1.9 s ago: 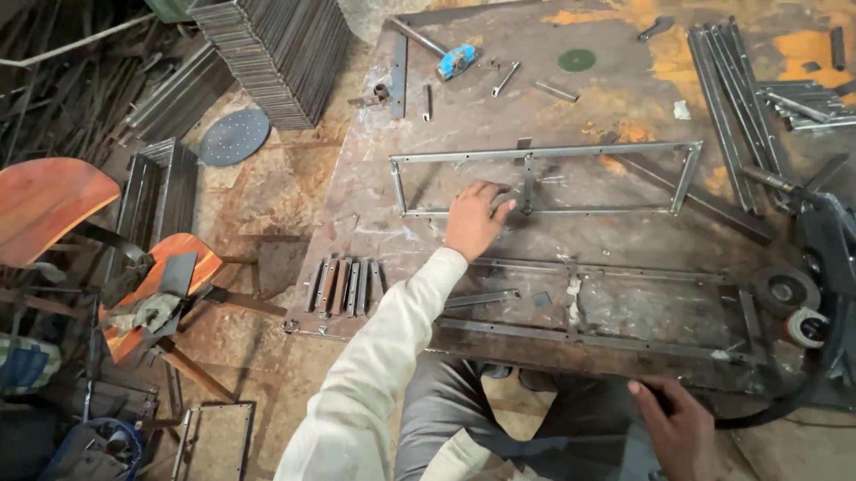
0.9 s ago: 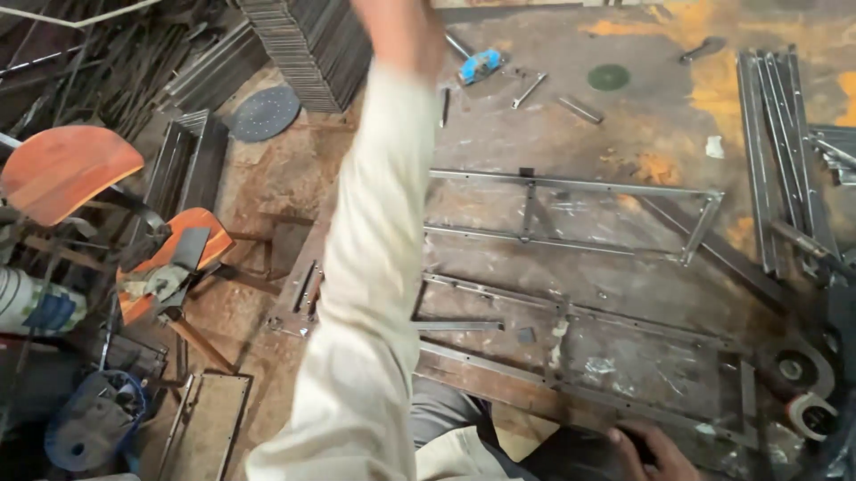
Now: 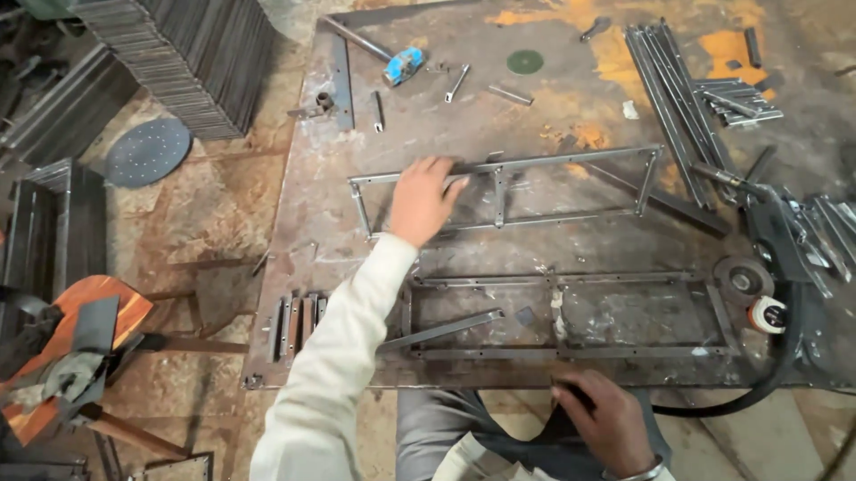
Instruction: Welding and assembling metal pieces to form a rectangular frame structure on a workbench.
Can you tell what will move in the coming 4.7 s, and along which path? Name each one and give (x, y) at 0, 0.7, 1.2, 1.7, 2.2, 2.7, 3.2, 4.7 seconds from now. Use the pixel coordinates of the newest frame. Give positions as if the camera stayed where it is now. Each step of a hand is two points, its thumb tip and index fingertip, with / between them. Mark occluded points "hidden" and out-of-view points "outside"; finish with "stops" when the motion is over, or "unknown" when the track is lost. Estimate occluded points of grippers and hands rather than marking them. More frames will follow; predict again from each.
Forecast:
rectangular steel frame with crossbar: (499, 195) (505, 183) (510, 179) (495, 185) (499, 192) stops
small square metal plate: hidden hidden hidden hidden hidden hidden (515, 210) (487, 176)
left hand: (466, 182)/(460, 161) (500, 162)/(485, 150) (496, 159)/(486, 140) (483, 162)/(473, 150) (425, 196)/(414, 181) (422, 300)/(419, 286) (485, 231)/(482, 224) (486, 173)/(485, 174)
right hand: (557, 391)/(564, 377) (590, 371)/(599, 360) (779, 287)/(806, 293) (749, 261)/(777, 255) (616, 286)/(623, 272) (531, 193)/(537, 182) (520, 214)/(520, 212) (613, 324)/(606, 318)

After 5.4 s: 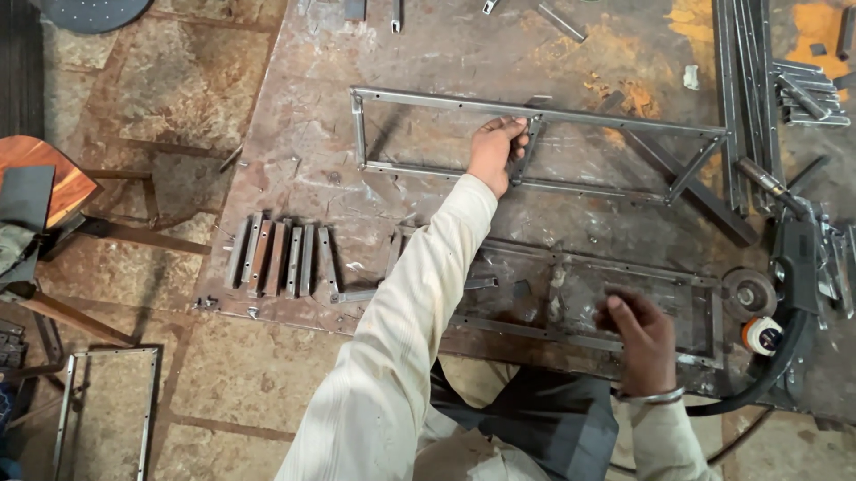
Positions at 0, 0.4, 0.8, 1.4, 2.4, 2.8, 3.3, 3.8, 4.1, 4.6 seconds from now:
small square metal plate: (523, 126) (514, 126) (452, 146) (466, 176) (517, 128) (515, 127) (519, 127) (519, 118) (518, 114) hidden
left hand: (522, 121)/(520, 122) (514, 125)/(514, 129) (449, 144)/(449, 149) (462, 174)/(463, 180) (516, 124)/(512, 130) (513, 125)/(511, 129) (512, 125)/(511, 128) (513, 120)/(511, 128) (513, 116)/(511, 127) (502, 110)/(508, 122)
right hand: (615, 300)/(608, 293) (611, 224)/(613, 216) (565, 138)/(578, 101) (574, 126)/(580, 108) (577, 131)/(580, 114) (573, 130)/(577, 112) stops

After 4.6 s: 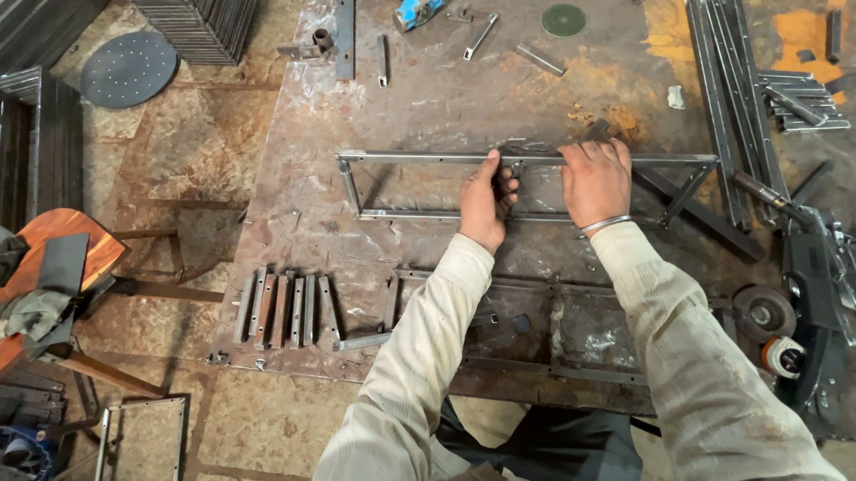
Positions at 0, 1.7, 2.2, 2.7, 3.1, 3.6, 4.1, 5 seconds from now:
black welding torch: (807, 267) hidden (641, 219) (553, 216) (556, 208) (641, 192) (826, 263) (785, 285)

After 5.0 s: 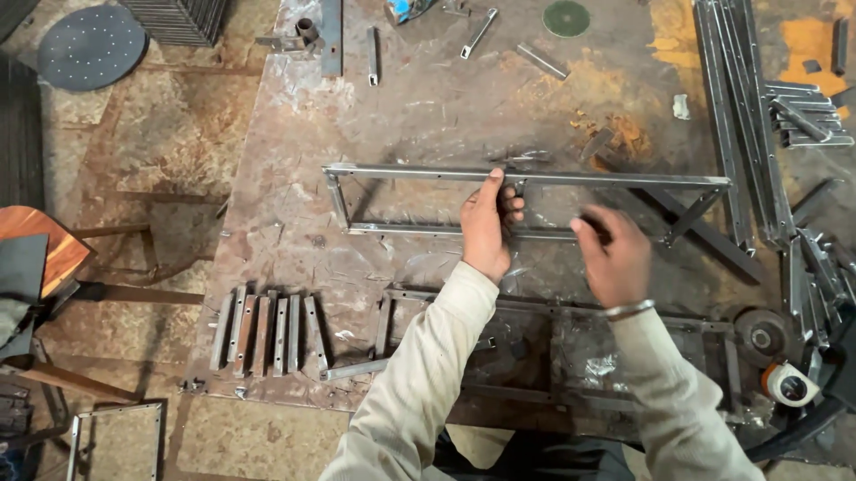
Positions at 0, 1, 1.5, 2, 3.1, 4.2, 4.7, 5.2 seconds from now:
rectangular steel frame with crossbar: (515, 206) (515, 211) (515, 213) (517, 213) (518, 217) (518, 218) (532, 218) (525, 216)
left hand: (495, 173)/(503, 188) (501, 185)/(503, 190) (504, 185)/(506, 193) (506, 187)/(507, 190) (504, 185)/(506, 186) (476, 186)/(480, 193) stops
right hand: (576, 222)/(587, 208) (545, 194)/(553, 172) (541, 192)/(555, 173) (545, 191)/(557, 170) (550, 197)/(558, 179) (536, 201)/(542, 179) stops

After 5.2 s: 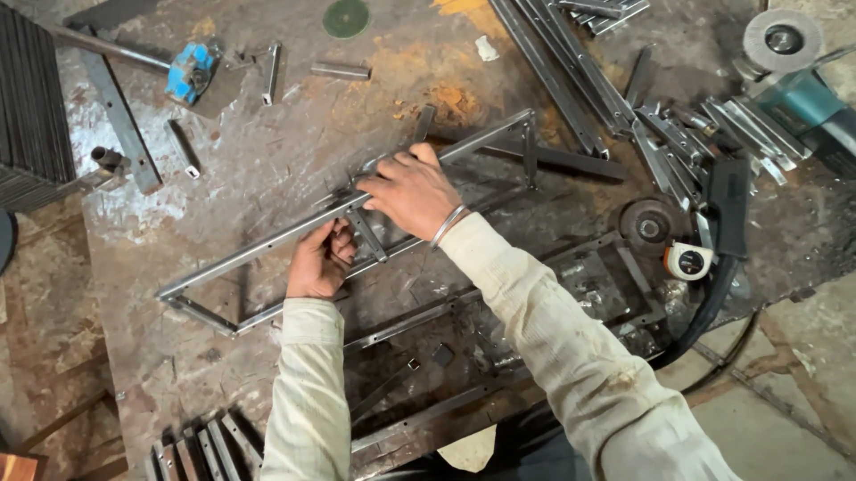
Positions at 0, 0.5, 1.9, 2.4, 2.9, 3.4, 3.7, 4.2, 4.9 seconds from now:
rectangular steel frame with crossbar: (366, 234) (369, 240) (382, 228) (370, 243) (373, 241) (371, 253) (371, 268) (381, 252) (391, 228)
left hand: (329, 217)/(337, 221) (342, 224)/(347, 226) (358, 205)/(365, 203) (349, 219)/(355, 216) (348, 220)/(352, 216) (342, 214)/(347, 214) (339, 213)/(345, 212) (343, 212)/(347, 213) (351, 212)/(354, 215)
right hand: (369, 211)/(362, 187) (366, 215)/(361, 196) (391, 200)/(387, 184) (365, 216)/(365, 196) (366, 216)/(368, 196) (371, 236)/(368, 214) (376, 258)/(373, 235) (380, 245)/(396, 221) (387, 217)/(408, 191)

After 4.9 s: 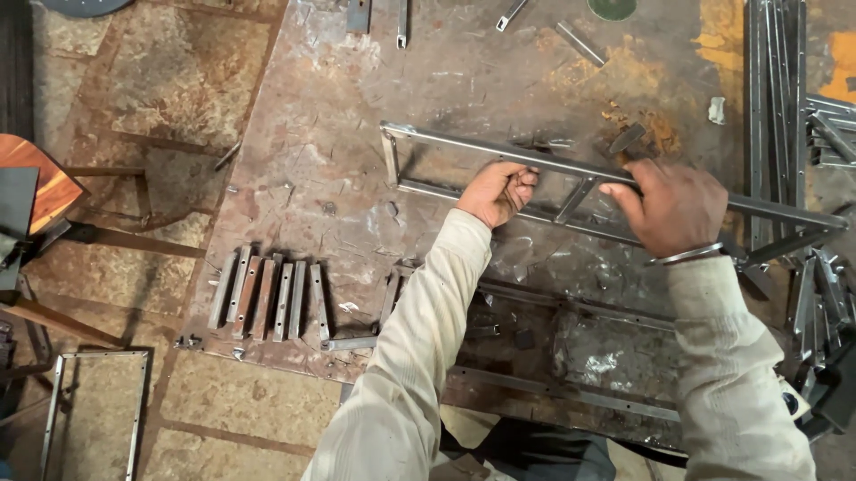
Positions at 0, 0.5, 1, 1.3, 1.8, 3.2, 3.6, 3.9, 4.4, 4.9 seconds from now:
right hand: (600, 187)/(630, 179) (603, 180)/(634, 171) (600, 179)/(638, 169) (600, 177)/(640, 170) (600, 175)/(640, 168) (581, 164)/(586, 168) (554, 165)/(548, 172) (552, 165)/(550, 167) stops

